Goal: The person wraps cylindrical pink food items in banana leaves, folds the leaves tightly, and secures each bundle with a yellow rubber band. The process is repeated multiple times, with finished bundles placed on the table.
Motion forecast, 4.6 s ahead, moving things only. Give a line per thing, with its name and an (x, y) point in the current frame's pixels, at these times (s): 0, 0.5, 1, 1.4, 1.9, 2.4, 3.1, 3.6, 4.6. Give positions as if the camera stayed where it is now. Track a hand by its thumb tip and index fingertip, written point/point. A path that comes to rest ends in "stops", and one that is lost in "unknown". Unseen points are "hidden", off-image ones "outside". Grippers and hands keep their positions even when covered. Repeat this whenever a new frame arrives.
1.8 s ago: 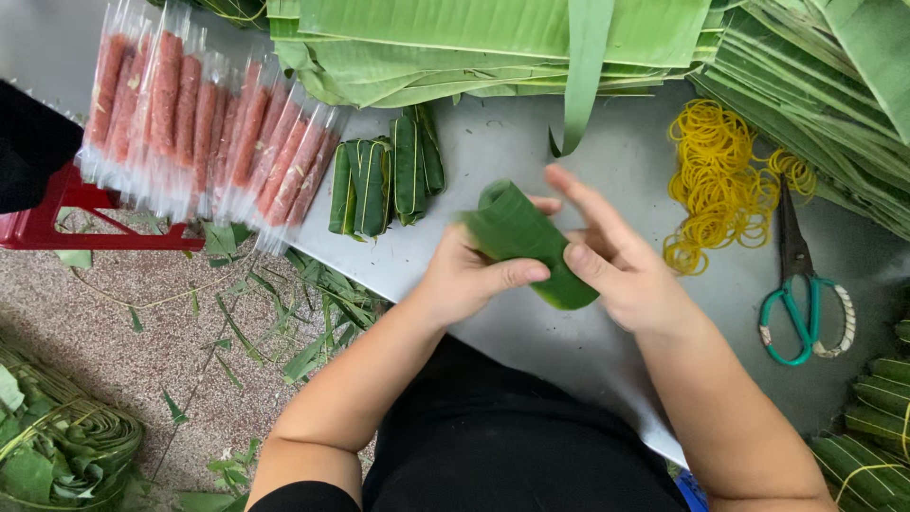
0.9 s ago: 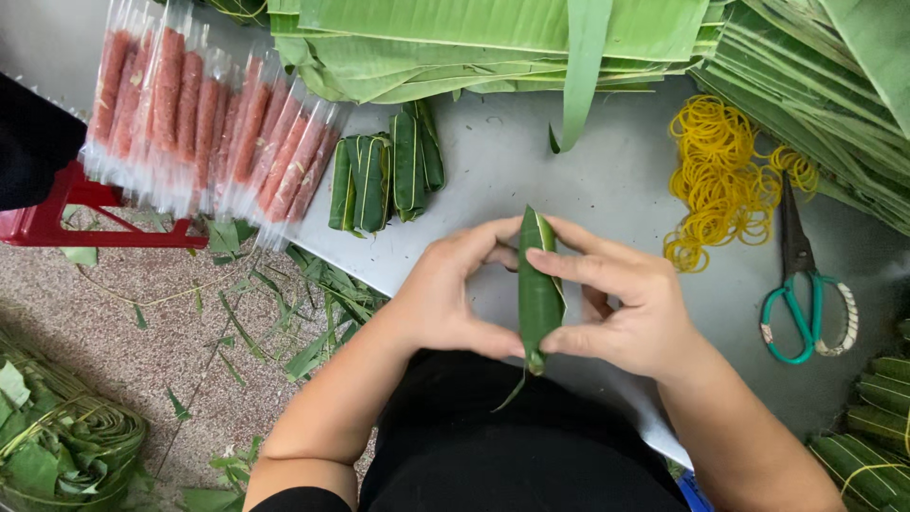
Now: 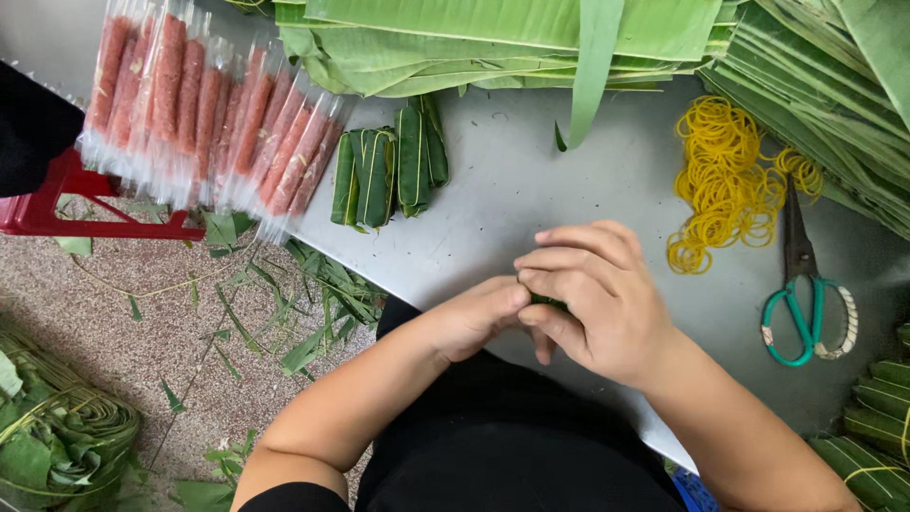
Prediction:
banana leaf bundle: (543, 300) (561, 306) (565, 296) (552, 290) (529, 294) (533, 252) (521, 265) (493, 318) (282, 180)
large banana leaf sheet: (512, 24) (512, 24) (512, 24) (512, 24) (512, 24) (512, 24) (512, 24) (512, 24) (572, 30)
yellow rubber band: hidden hidden hidden hidden (583, 261) (527, 258) (576, 296) (542, 308) hidden
left hand: (517, 291)/(567, 305) (541, 346)/(569, 251) (564, 351)/(560, 242) (551, 353)/(543, 230) (526, 377)/(553, 233) (531, 318)/(540, 203) (546, 333)/(499, 206) (495, 384)/(511, 249) (329, 215)/(339, 146)
right hand: (516, 309)/(527, 277) (579, 263)/(569, 254) (655, 203)/(653, 195) (726, 173)/(730, 170) (595, 248)/(591, 253) (549, 320)/(552, 314) (557, 305)/(525, 262) (544, 268)/(510, 266) (549, 123)/(540, 124)

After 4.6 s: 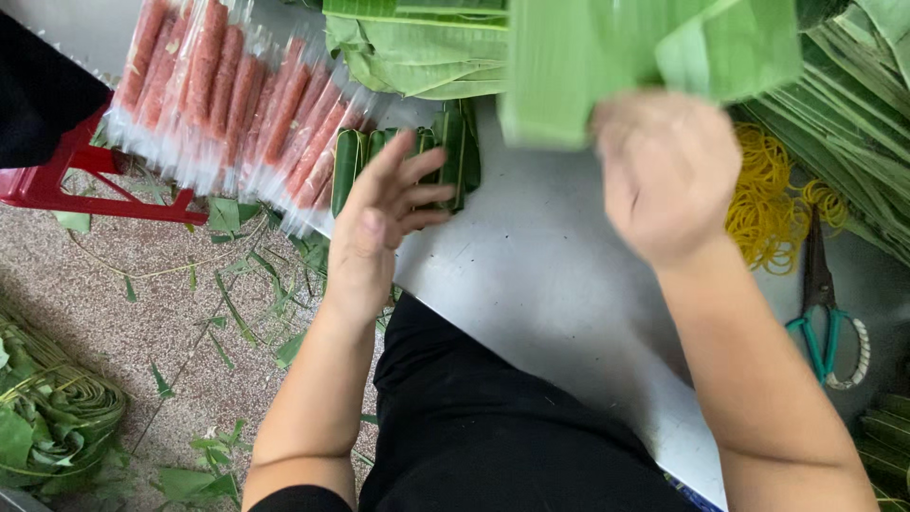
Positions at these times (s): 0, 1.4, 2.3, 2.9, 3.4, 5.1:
large banana leaf sheet: (647, 50) (552, 142) (533, 141) (851, 164) outside hidden
banana leaf wrapper with yellowish edge: hidden hidden hidden (178, 144) (567, 236) (585, 227)
rectangular banana leaf piece: hidden hidden hidden (301, 108) (627, 195) (595, 306)
left hand: (381, 212)/(393, 142) (393, 195)/(433, 179) (421, 216)/(437, 185) (204, 161)/(232, 115) (552, 282)/(506, 171) (497, 214)/(534, 128)
right hand: (609, 139)/(601, 140) (566, 254)/(558, 235) (518, 331)/(516, 325) (814, 213)/(762, 283) (866, 352)/(816, 346) unknown

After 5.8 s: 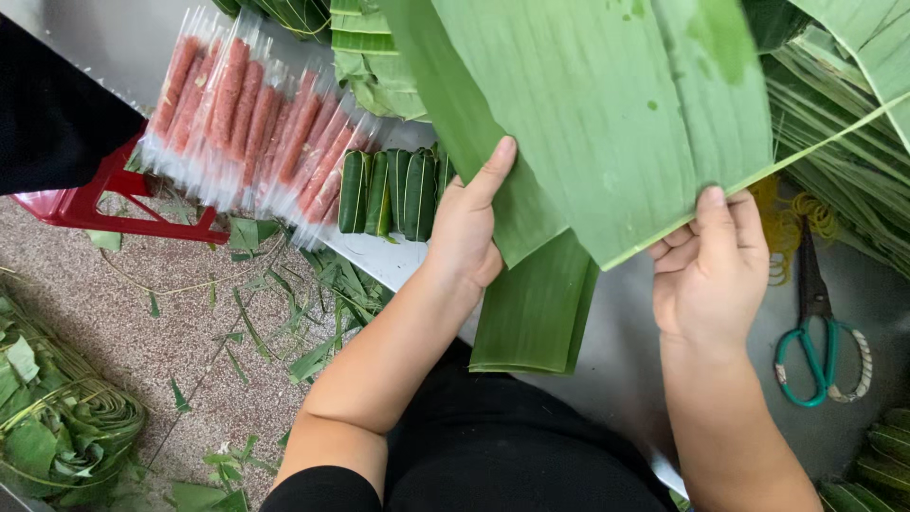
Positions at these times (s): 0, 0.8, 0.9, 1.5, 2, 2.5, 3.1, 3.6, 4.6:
large banana leaf sheet: (619, 107) (774, 86) (844, 78) (686, 64) stops
narrow banana leaf strip: (462, 128) (333, 133) (241, 126) (622, 228) (555, 325) (592, 267) (549, 247) (549, 246) (555, 252)
pink sausage in plastic sleeve: hidden hidden hidden hidden hidden hidden hidden (329, 158) (534, 296)
left hand: (502, 146)/(526, 139) (353, 120)/(380, 125) (264, 105)/(285, 103) (545, 274)/(558, 262) (567, 298)/(573, 294) (441, 226)/(436, 195) (345, 182)/(332, 171) (342, 172)/(317, 159) (493, 274)/(518, 284)
right hand: (715, 197)/(702, 183) (732, 155)/(727, 147) (794, 122)/(780, 109) (691, 208)/(646, 170) (566, 288)/(595, 261) (598, 276)/(591, 247) (534, 313)/(510, 288) (534, 314)/(509, 288) (581, 313)/(573, 325)

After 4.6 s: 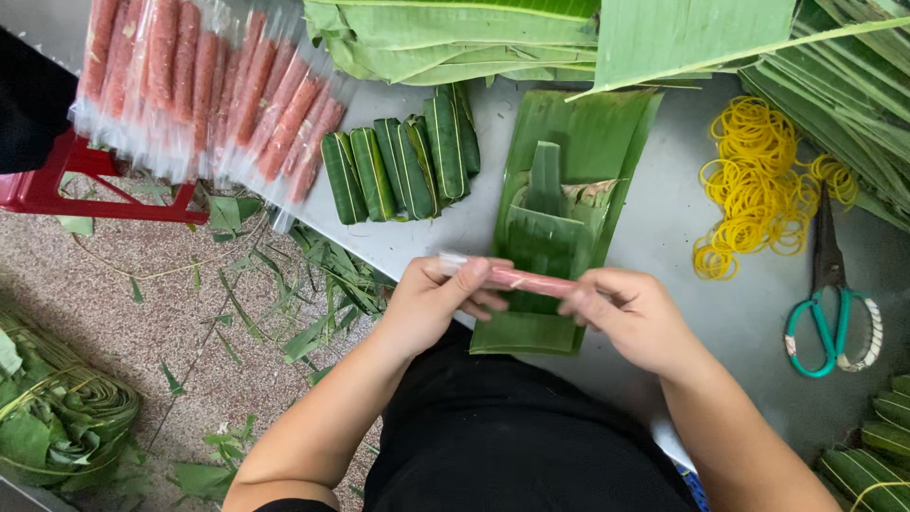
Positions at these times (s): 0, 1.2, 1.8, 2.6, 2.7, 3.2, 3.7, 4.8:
banana leaf wrapper with yellowish edge: (562, 220) (562, 220) (562, 220) (562, 220) (562, 220) (562, 220) (562, 220) (567, 177)
narrow banana leaf strip: (545, 235) (546, 232) (538, 218) (525, 265) (526, 264) (526, 261) (535, 255) (544, 224)
pink sausage in plastic sleeve: (523, 280) hidden (510, 232) (495, 279) (497, 278) hidden hidden hidden
left hand: (478, 261)/(506, 269) (523, 288)/(527, 258) (513, 342)/(514, 323) (517, 362)/(516, 339) (512, 358)/(506, 341) (514, 334)/(516, 312) (527, 268)/(530, 228) (525, 241)/(527, 216)
right hand: (574, 296)/(566, 308) (558, 289)/(559, 264) (559, 265)/(553, 232) (560, 361)/(540, 282) (561, 358)/(541, 281) (542, 351)/(542, 280) (548, 298)/(544, 262) (557, 247)/(551, 213)

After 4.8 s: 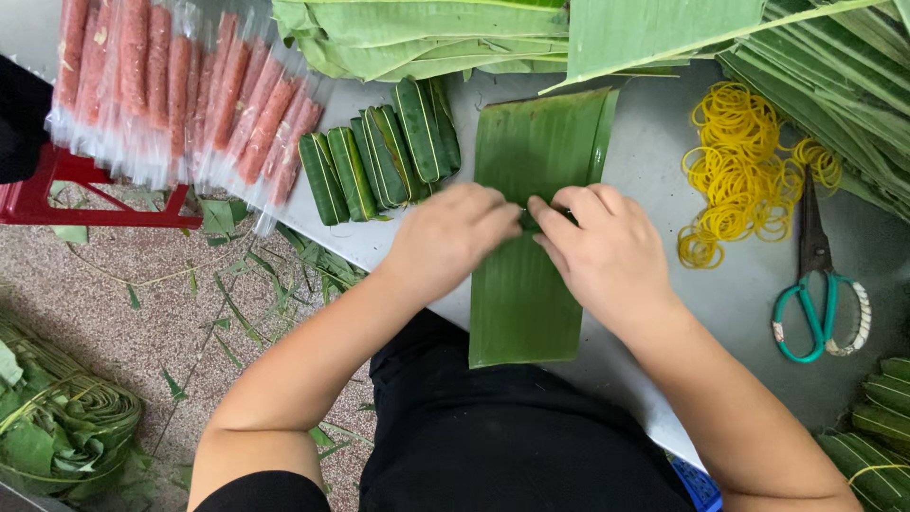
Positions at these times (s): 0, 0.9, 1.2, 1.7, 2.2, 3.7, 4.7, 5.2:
banana leaf wrapper with yellowish edge: (543, 171) (524, 220) (499, 247) (553, 282) (539, 278) (571, 305) (498, 279) (506, 255)
yellow rubber band: hidden hidden hidden hidden hidden hidden (544, 233) (520, 293)
left hand: (508, 236)/(509, 211) (543, 254)/(540, 185) (537, 272)/(530, 226) (528, 343)/(551, 204) (537, 328)/(544, 237) (564, 364)/(568, 242) (474, 334)/(525, 215) (522, 319)/(489, 197)
right hand: (539, 241)/(532, 207) (569, 224)/(577, 137) (532, 279)/(536, 219) (553, 339)/(570, 249) (536, 332)/(547, 254) (621, 242)/(594, 244) (556, 264)/(559, 264) (550, 343)/(552, 341)

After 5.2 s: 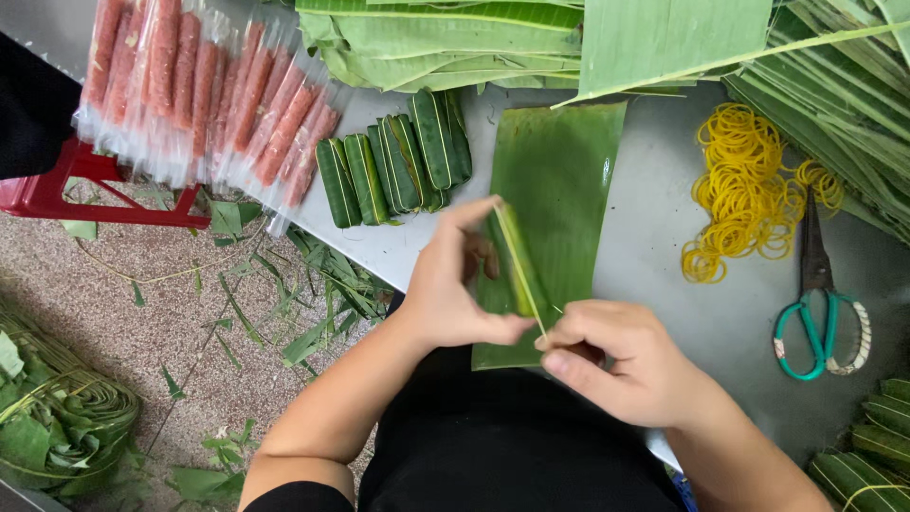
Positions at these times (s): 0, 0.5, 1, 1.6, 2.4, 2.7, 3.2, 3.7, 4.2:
large banana leaf sheet: (674, 40) (674, 40) (674, 40) (674, 40) (544, 133) (453, 128) (422, 144) (62, 245) (453, 298)
banana leaf wrapper with yellowish edge: (520, 265) (442, 203) (534, 275) (508, 334) (331, 190) stops
yellow rubber band: (532, 303) (513, 277) (579, 306) (538, 337) hidden hidden hidden hidden hidden
left hand: (532, 328)/(503, 208) (477, 260)/(478, 174) (555, 331)/(506, 209) (494, 391)/(524, 268) (456, 268)/(472, 139) (499, 198)/(513, 111) (450, 167)/(483, 180) (31, 238)/(35, 197) (390, 347)/(403, 316)
right hand: (560, 353)/(562, 351) (574, 374)/(555, 358) (562, 310)/(536, 272) (551, 287)/(526, 291) (556, 273)/(529, 300) (543, 291)/(523, 332) (522, 338)/(555, 341) (833, 221)/(796, 207) (507, 334)/(484, 254)

